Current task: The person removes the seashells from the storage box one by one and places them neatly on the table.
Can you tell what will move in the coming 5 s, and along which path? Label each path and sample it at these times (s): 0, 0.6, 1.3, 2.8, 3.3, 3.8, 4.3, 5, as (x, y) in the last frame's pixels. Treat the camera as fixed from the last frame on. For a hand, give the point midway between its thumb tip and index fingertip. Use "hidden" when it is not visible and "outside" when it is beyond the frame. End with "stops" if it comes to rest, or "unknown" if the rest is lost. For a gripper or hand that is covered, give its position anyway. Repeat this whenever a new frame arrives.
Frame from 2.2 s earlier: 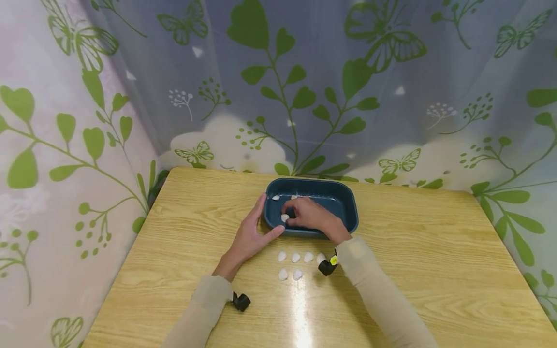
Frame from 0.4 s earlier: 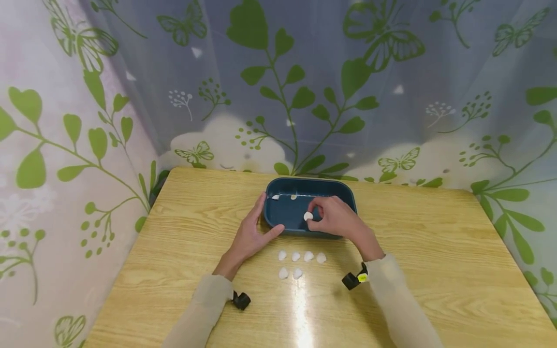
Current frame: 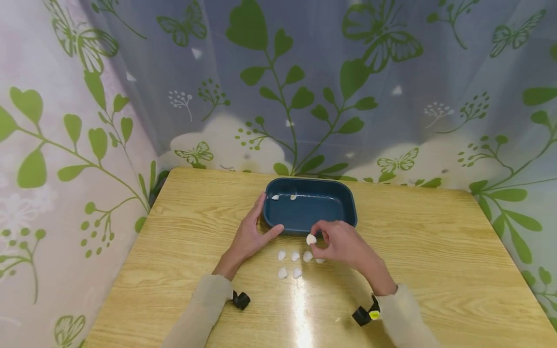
white seashell: (311, 239) (311, 273) stops
small beige seashell: (292, 197) (292, 197) (292, 197) hidden (305, 210) (305, 214) stops
right hand: (310, 238) (310, 269) (311, 244) (302, 205) (303, 210) (303, 212) stops

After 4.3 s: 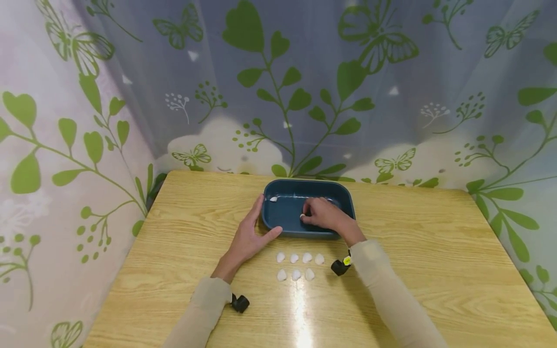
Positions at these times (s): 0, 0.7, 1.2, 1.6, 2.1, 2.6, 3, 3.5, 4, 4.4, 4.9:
small beige seashell: (302, 217) (303, 219) (305, 217) (305, 218) (308, 220) (311, 218) (311, 218) (313, 216) (329, 227) (336, 257) (334, 259)
right hand: (301, 214) (300, 218) (302, 217) (304, 218) (306, 219) (309, 217) (311, 218) (312, 215) (327, 226) (335, 254) (334, 257)

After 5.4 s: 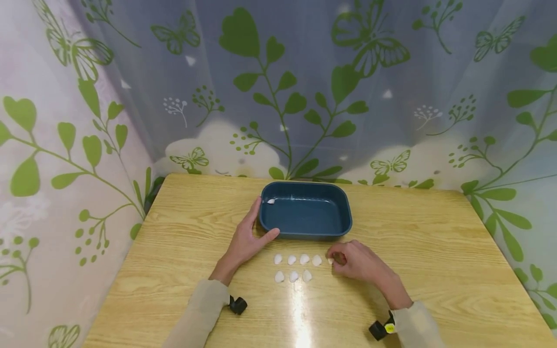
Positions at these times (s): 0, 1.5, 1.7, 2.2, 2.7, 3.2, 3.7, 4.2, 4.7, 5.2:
small white seashell: (271, 201) (271, 201) (271, 201) (278, 206) (285, 212) (287, 213) (294, 213) (295, 214) (298, 217) (300, 217)
right hand: (328, 257) (284, 206) (277, 202) (276, 207) (291, 214) (286, 212) (293, 211) (294, 213) (296, 216) (298, 216)

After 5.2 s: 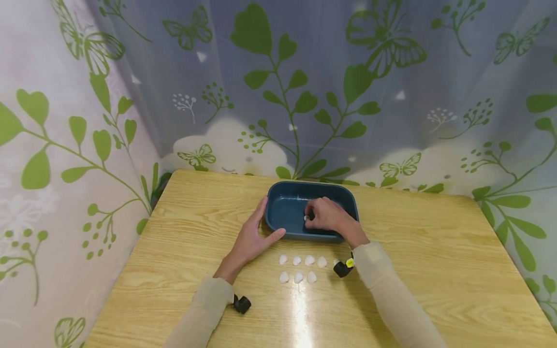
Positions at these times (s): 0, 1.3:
small white seashell: (306, 217) (346, 237)
right hand: (305, 216) (343, 237)

